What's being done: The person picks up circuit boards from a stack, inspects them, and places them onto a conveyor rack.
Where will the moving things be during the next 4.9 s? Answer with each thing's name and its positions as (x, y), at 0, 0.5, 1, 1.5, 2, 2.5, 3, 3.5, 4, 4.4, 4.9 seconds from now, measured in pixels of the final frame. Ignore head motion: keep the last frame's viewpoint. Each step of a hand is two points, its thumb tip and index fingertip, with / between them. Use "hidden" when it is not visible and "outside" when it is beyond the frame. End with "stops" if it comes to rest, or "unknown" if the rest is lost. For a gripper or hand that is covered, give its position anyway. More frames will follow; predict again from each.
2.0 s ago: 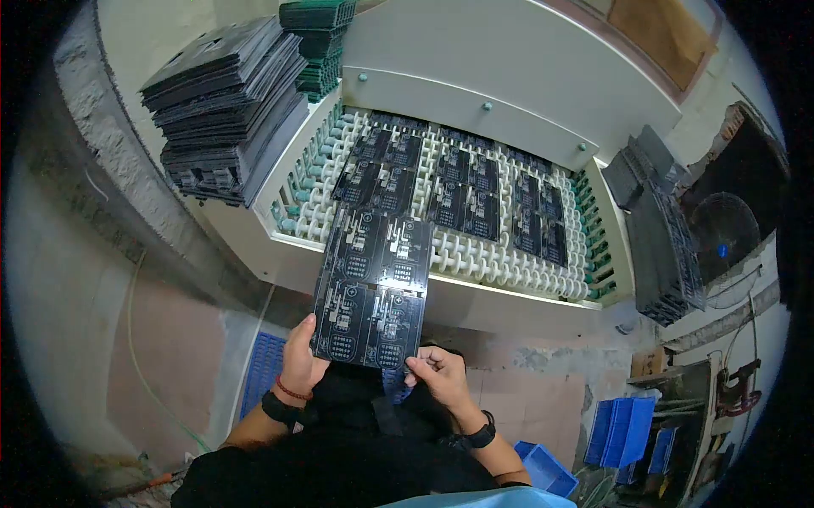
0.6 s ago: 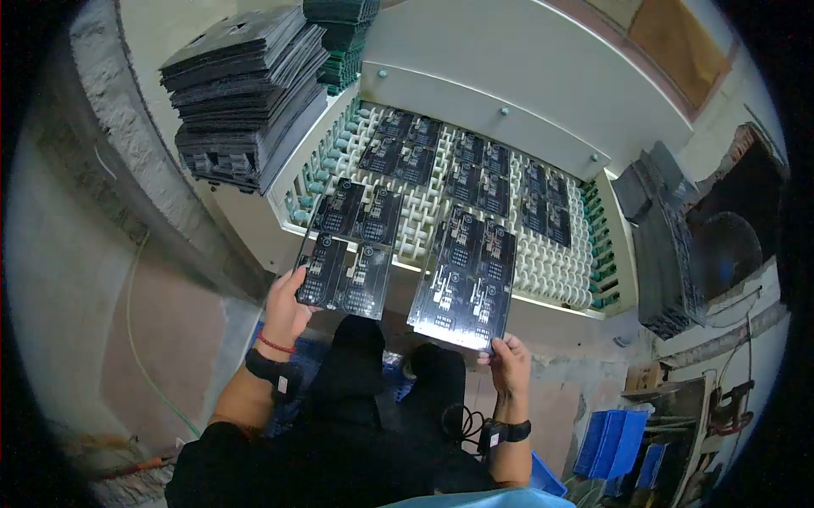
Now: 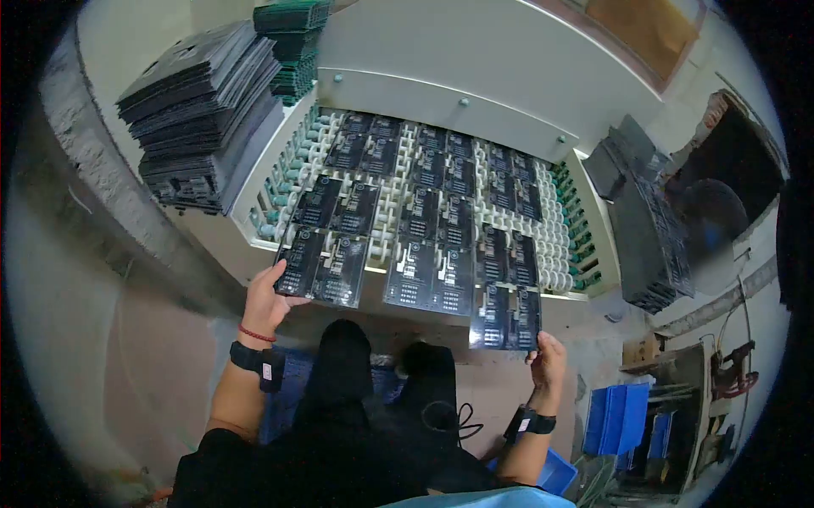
black circuit board panel: (331, 237) (339, 205) stops
black circuit board panel: (506, 287) (537, 253) stops
black circuit board panel: hidden hidden (665, 239) (662, 242) (665, 255) (450, 259) (381, 291) (392, 299) (397, 307) (406, 305) (335, 275)
left hand: (281, 260)/(296, 259) (256, 281)/(294, 292) (305, 300)/(329, 315) (311, 302)/(331, 319) (323, 302)/(347, 315) (342, 313)/(402, 312) (322, 322)/(341, 307) (349, 345)/(353, 324) (348, 337)/(356, 322) (354, 335)/(363, 325) (293, 291)/(306, 289)
right hand: (543, 332)/(536, 332) (589, 325)/(580, 328) (699, 291)/(690, 293) (684, 285)/(678, 289) (686, 318)/(683, 318) (500, 334)/(502, 314) (407, 368)/(401, 346) (425, 364)/(429, 343) (437, 361)/(438, 349) (449, 358)/(449, 349) (497, 324)/(492, 317)

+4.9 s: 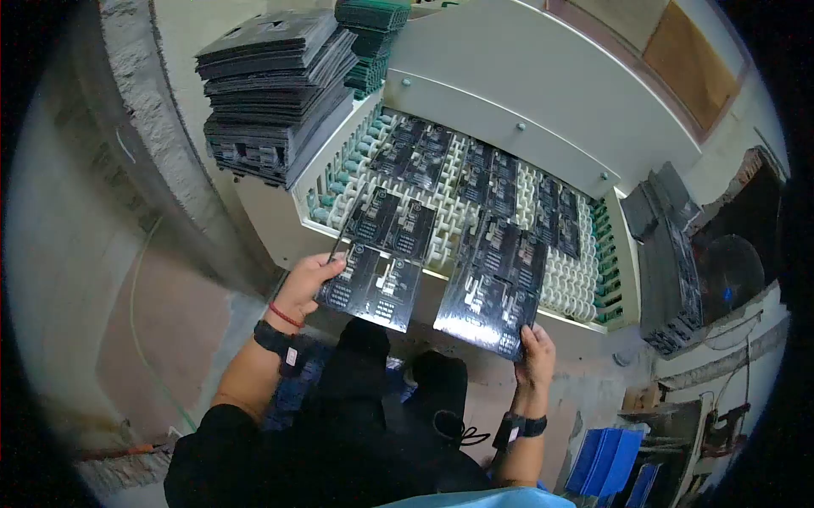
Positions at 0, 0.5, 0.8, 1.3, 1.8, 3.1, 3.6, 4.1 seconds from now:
black circuit board panel: (382, 258) (378, 241) (379, 237) (402, 207) stops
black circuit board panel: (481, 279) (483, 268) (473, 254) (492, 245) (487, 235) (501, 179) stops
black circuit board panel: hidden hidden hidden (555, 278) (566, 210) stops
black circuit board panel: (496, 284) (500, 277) (495, 268) (561, 284) (577, 304) (532, 340) (500, 297) (462, 294)
left hand: (344, 261)/(355, 263) (333, 242)/(345, 244) (324, 237)/(338, 240) (449, 312)/(457, 290) (493, 291)/(498, 271) (432, 320)/(451, 314) (442, 322)/(455, 318) (417, 333)/(428, 324)
right hand: (524, 329)/(520, 323) (529, 312)/(525, 314) (524, 303)/(519, 302) (585, 315)/(582, 318) (600, 342)/(593, 339) (512, 339)/(507, 332) (510, 344)/(505, 337) (494, 358)/(492, 359)

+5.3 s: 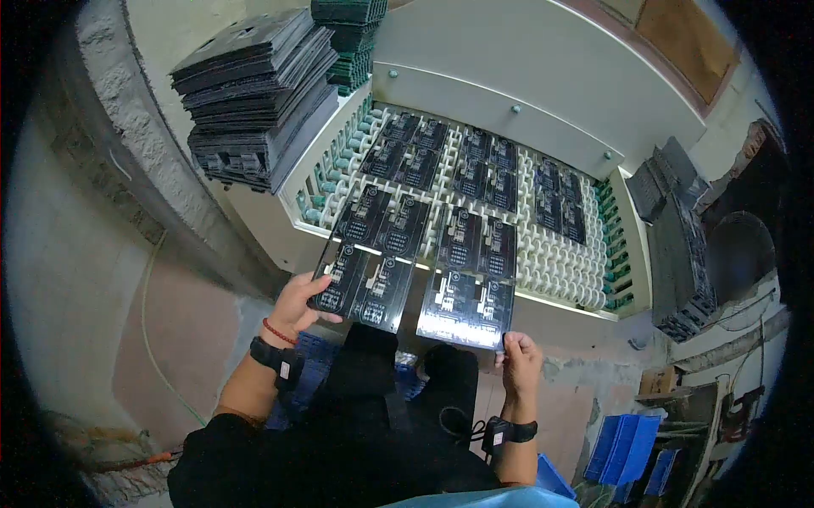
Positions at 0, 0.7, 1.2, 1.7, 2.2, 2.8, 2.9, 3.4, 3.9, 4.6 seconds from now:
black circuit board panel: (373, 255) (381, 231) (390, 202) stops
black circuit board panel: (466, 276) (478, 208) stops
black circuit board panel: (474, 278) (521, 281) (564, 253) stops
black circuit board panel: hidden hidden hidden (697, 261) (697, 263) (650, 308) (602, 307) (437, 297) stops
left hand: (326, 278)/(338, 277) (325, 245)/(342, 248) (310, 269)/(346, 283) (332, 279)/(362, 301) (328, 283)/(356, 305) (380, 307)/(406, 324) (398, 322)/(428, 331) (381, 334)/(419, 335) (385, 337)/(403, 330) (388, 343)/(401, 335)
right hand: (509, 334)/(504, 338) (557, 335)/(551, 335) (593, 326)/(585, 326) (730, 313)/(727, 315) (710, 307)/(703, 315) (642, 391)/(639, 386) (604, 392)/(602, 382) (479, 365)/(473, 357) (470, 365)/(465, 359) (472, 370)/(471, 368)

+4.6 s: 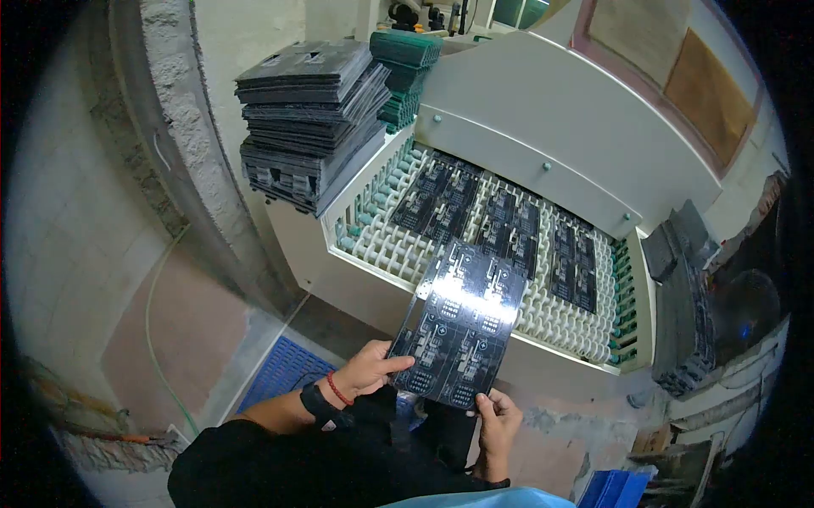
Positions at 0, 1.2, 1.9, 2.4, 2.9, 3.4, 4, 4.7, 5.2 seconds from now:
black circuit board panel: (459, 323) (411, 275) (444, 208) stops
black circuit board panel: hidden (486, 311) (520, 214) stops
black circuit board panel: hidden (498, 316) (581, 332) (581, 248) stops
bunch of black circuit board panels: hidden hidden hidden (694, 320) (696, 321) (691, 333) (683, 357) (447, 331) (430, 336)
left hand: (410, 359)/(422, 354) (358, 284)/(373, 289) (343, 292)/(371, 312) (357, 304)/(384, 327) (366, 313)/(392, 335) (374, 321)/(397, 344) (414, 326)/(434, 351) (393, 327)/(424, 331) (395, 350)/(409, 331)
right hand: (481, 396)/(479, 394) (522, 370)/(515, 370) (595, 377)/(587, 378) (702, 390)/(700, 389) (704, 369)/(701, 381) (702, 383)/(696, 381) (681, 407)/(675, 402) (472, 390)/(464, 377) (464, 392)/(467, 384)

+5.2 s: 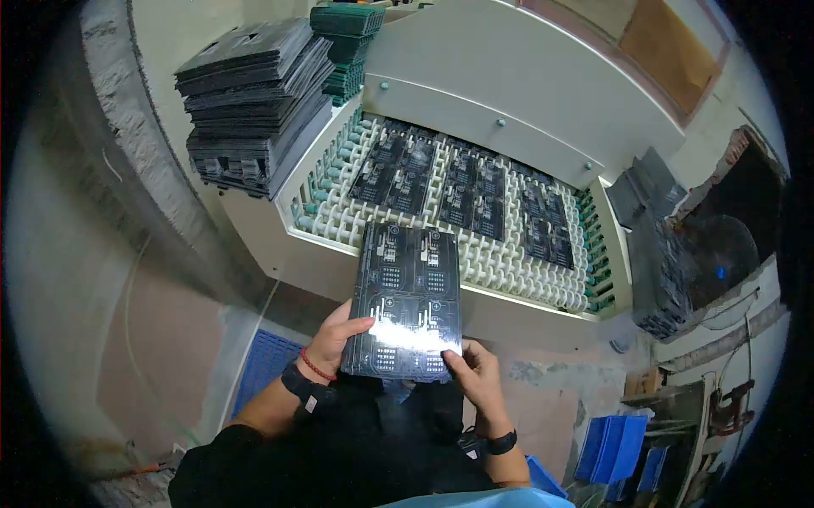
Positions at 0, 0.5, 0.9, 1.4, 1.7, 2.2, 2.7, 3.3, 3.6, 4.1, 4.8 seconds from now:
bunch of black circuit board panels: (404, 301) (366, 298) (336, 307) (354, 309) (361, 305) (387, 287) (362, 292) (384, 293) (373, 295) (367, 299) (361, 304)
black circuit board panel: hidden (481, 275) (397, 255) (378, 213) (398, 183) stops
black circuit board panel: hidden hidden hidden hidden hidden hidden (466, 243) (481, 227) (481, 227) (479, 216) (455, 174)
black circuit board panel: hidden hidden hidden hidden hidden hidden hidden (444, 274) (555, 253) (543, 195) (543, 195)
left hand: (370, 320)/(382, 298) (326, 310)/(340, 289) (294, 326)/(308, 298) (314, 325)/(325, 297) (319, 325)/(330, 297) (352, 301)/(361, 280) (328, 304)/(338, 284) (358, 303)/(365, 286) (339, 306)/(350, 290) (332, 311)/(343, 294) (323, 317)/(337, 300)
right hand: (449, 353)/(449, 345) (514, 339)/(512, 343) (427, 314)/(425, 318) (407, 290)/(401, 297) (429, 286)/(418, 292) (443, 318)/(443, 317) (507, 269)/(509, 271) (484, 303)/(481, 305) (575, 273)/(574, 276) (476, 274)/(491, 252) (449, 308)/(454, 304)

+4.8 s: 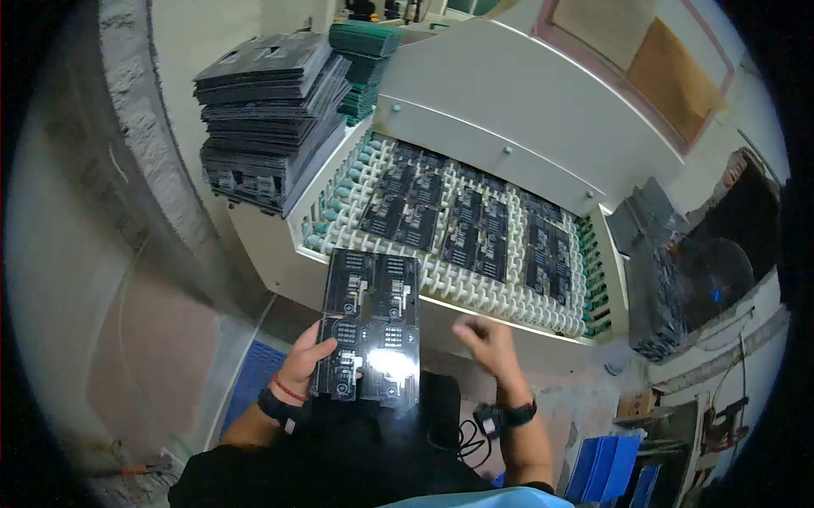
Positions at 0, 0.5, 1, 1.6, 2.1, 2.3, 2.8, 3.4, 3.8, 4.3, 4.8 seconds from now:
bunch of black circuit board panels: (369, 325) (384, 317) (387, 314) (333, 296) (336, 306) (349, 302) (350, 301) (352, 299) (394, 303) (434, 305) (431, 320)
black circuit board panel: hidden hidden hidden (437, 308) (430, 213) stops
black circuit board panel: hidden hidden hidden hidden hidden hidden (433, 271) (448, 264) (502, 234) stops
black circuit board panel: hidden hidden hidden hidden hidden hidden hidden hidden hidden (517, 297) (565, 265)
left hand: (334, 338)/(347, 321) (329, 331)/(366, 334) (348, 333)/(359, 328) (269, 303)/(304, 311) (279, 321)/(302, 320) (299, 322)/(314, 314) unknown
right hand: (455, 331)/(459, 328) (418, 367)/(418, 360) (430, 364)/(431, 369) (478, 358)/(472, 364) (437, 316)/(429, 324) (434, 321)/(429, 331) (461, 323)/(454, 327) (484, 315)/(475, 321) (513, 325)/(505, 332) (540, 335)/(534, 340) (564, 320)/(571, 320)

